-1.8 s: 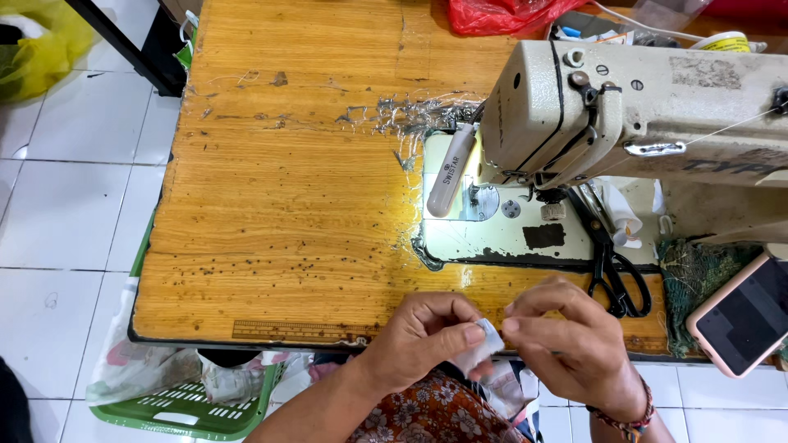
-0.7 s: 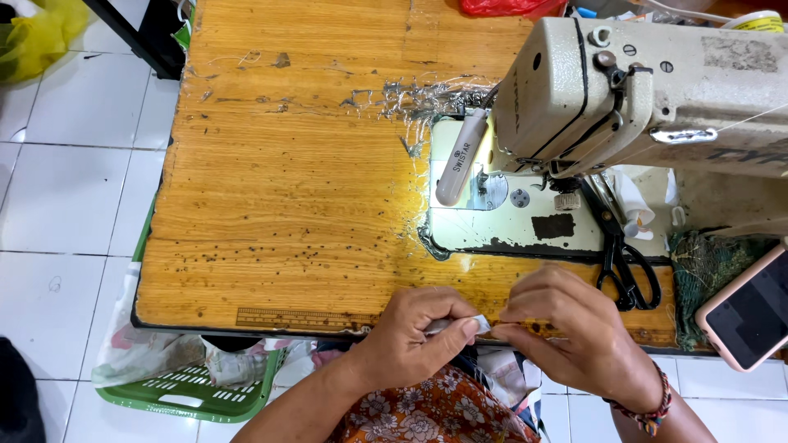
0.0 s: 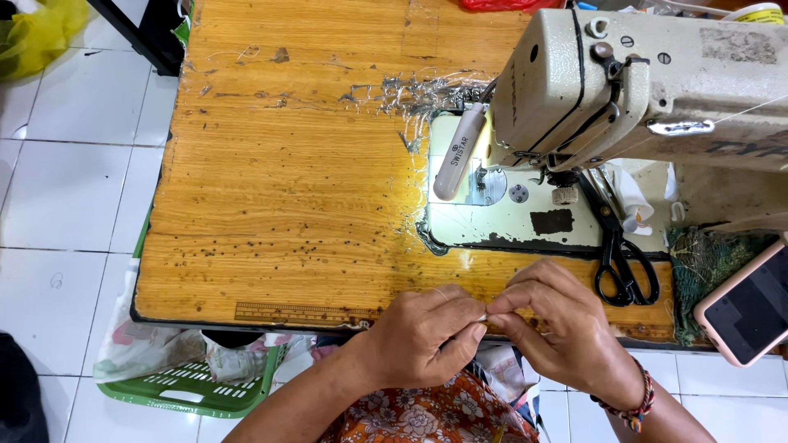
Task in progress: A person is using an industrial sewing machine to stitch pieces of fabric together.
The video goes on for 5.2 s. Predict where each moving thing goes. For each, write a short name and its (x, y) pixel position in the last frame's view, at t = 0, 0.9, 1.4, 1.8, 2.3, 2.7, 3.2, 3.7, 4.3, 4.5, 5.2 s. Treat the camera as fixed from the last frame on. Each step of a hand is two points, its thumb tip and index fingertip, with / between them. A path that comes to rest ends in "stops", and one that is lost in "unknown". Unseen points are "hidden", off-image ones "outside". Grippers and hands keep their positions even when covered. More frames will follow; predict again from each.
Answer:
pink and white fabric strip: (480, 322) (413, 299) (413, 292) (413, 290) stops
small metal thread snips: (607, 194) (607, 194) hidden hidden hidden hidden (518, 228) (508, 233) stops
left hand: (481, 327)/(482, 323) (461, 240)/(451, 239) (450, 228)/(456, 234) (447, 225)/(453, 234) (447, 226)/(464, 230) (462, 226)/(445, 240) (447, 223)/(459, 229) stops
right hand: (491, 314)/(494, 309) (479, 231)/(482, 232) (511, 230)/(488, 228) (501, 233)/(483, 228) (570, 229)/(561, 228) (613, 167)/(621, 164) (518, 239)/(519, 229) (507, 237)/(512, 246) (503, 235)/(510, 244) (499, 238)/(507, 241) (507, 235)/(513, 241)

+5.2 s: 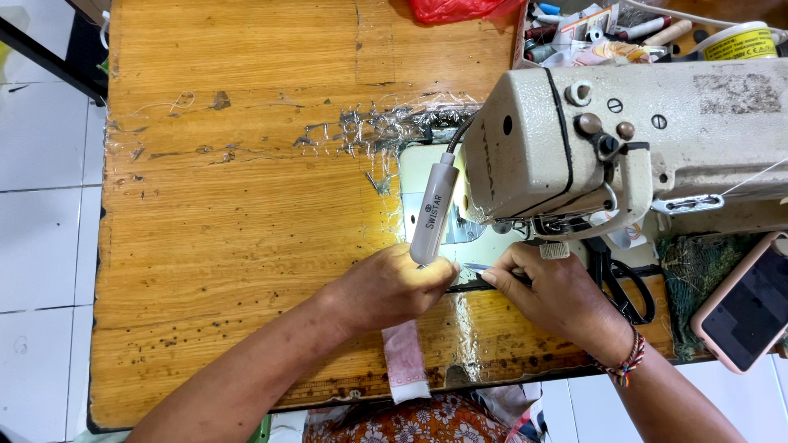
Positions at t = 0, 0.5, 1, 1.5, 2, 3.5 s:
pink and white fabric strip: (401, 345) (402, 344) (402, 344) (400, 338) (399, 334) (399, 309)
small metal thread snips: (495, 271) (495, 272) (495, 272) (518, 252) (529, 246) hidden
left hand: (430, 268)/(438, 279) (429, 267)/(438, 276) (430, 268)/(439, 279) (441, 262)/(447, 273) (438, 268)/(446, 268) (446, 234)/(432, 235)
right hand: (493, 270)/(500, 275) (489, 269)/(496, 275) (488, 271)/(495, 278) (499, 257)/(519, 236) (506, 282)/(457, 272) (507, 252)/(468, 230)

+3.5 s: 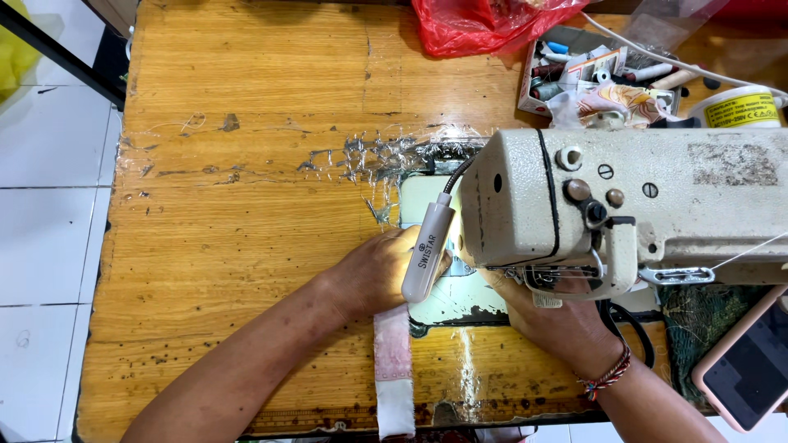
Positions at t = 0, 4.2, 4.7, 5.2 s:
left hand: (443, 265)/(430, 265) (451, 255)/(439, 259) (452, 254)/(439, 257) (454, 333)/(450, 271)

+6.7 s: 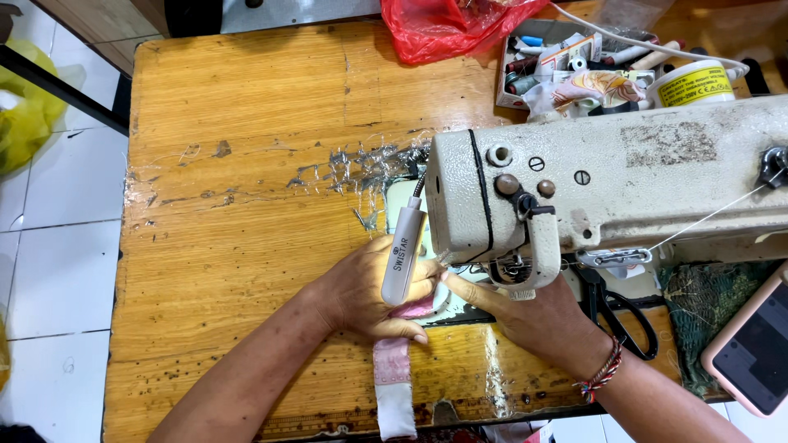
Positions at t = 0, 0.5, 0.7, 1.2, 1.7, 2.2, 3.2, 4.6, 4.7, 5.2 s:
pink and white fabric strip: (392, 347) (391, 352) (389, 349) (389, 347) (390, 370) (465, 387) (445, 363) (439, 320) (442, 337) (451, 353)
left hand: (427, 343)/(424, 294) (435, 347)/(432, 289) (433, 344)/(442, 283) (428, 340)/(438, 277) (406, 328)/(397, 325) outside (450, 356)/(427, 284) (433, 390)/(430, 352) (453, 413)/(439, 353) (433, 421)/(448, 335)
right hand: (506, 287)/(445, 272) (490, 282)/(442, 276) (503, 282)/(449, 272) (504, 290)/(448, 271) (520, 276)/(521, 266) (465, 398)/(476, 325) (463, 411)/(451, 331) (456, 393)/(440, 341) (465, 393)/(453, 362) (556, 273)/(546, 277)

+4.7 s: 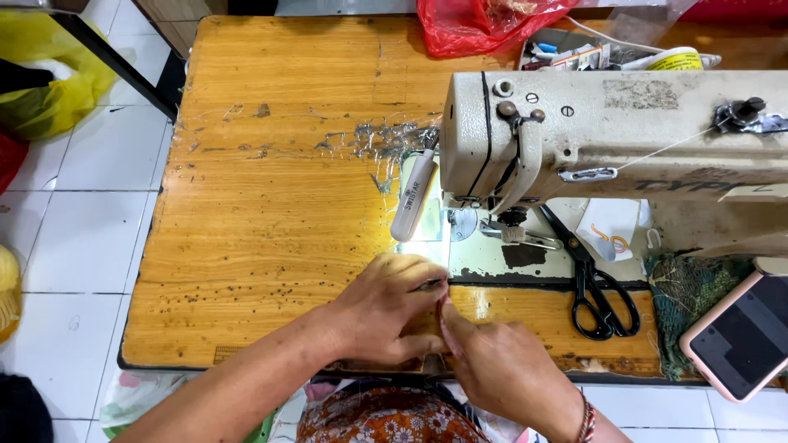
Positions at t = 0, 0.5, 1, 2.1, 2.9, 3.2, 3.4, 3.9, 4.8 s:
small metal thread snips: (522, 236) hidden hidden (471, 260) (510, 257) (520, 257) stops
left hand: (447, 347)/(439, 298) (428, 352)/(448, 287) (426, 356)/(448, 288) (429, 351)/(448, 284) (435, 347)/(456, 283) (433, 338)/(449, 283) (423, 338)/(446, 285) (424, 325)/(449, 273) (428, 321)/(451, 261)
right hand: (458, 346)/(450, 320) (554, 257)/(544, 259) (465, 236)/(489, 245) (469, 272)/(489, 267) (502, 272)/(522, 232) (493, 291)/(462, 279) (481, 288)/(460, 277) (487, 278)/(457, 261) (504, 273)/(462, 257)

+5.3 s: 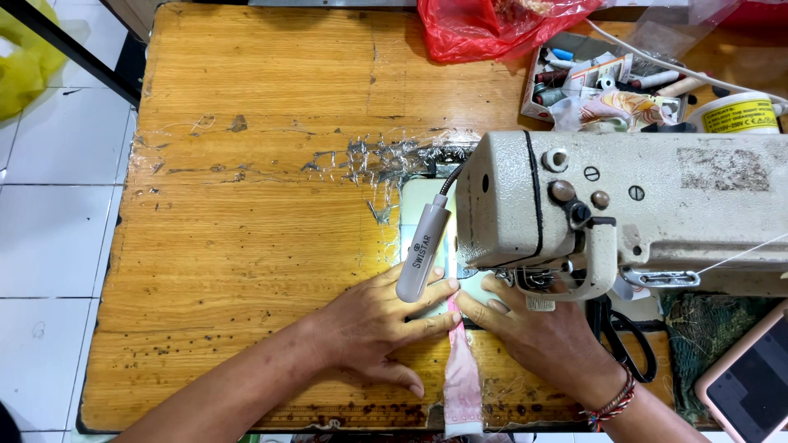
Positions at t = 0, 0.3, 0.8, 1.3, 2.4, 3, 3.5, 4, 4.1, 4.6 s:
pink and white fabric strip: (458, 335) (463, 335) (460, 325) (471, 347) (452, 342) (453, 335) (454, 327) stops
left hand: (424, 396)/(456, 319) (431, 395)/(460, 320) (426, 364)/(456, 298) (422, 333)/(436, 318) (437, 404)/(451, 351) outside/(443, 360) outside/(452, 357) outside/(456, 359) outside/(460, 360) (426, 437)/(460, 352)
right hand: (508, 319)/(461, 297) (514, 317)/(469, 301) (517, 293)/(501, 287) (466, 374)/(476, 316) (457, 427)/(451, 353) (468, 424)/(454, 359) (474, 423)/(457, 366) (489, 381)/(466, 351) (494, 381)/(470, 354) (491, 379)/(468, 348)

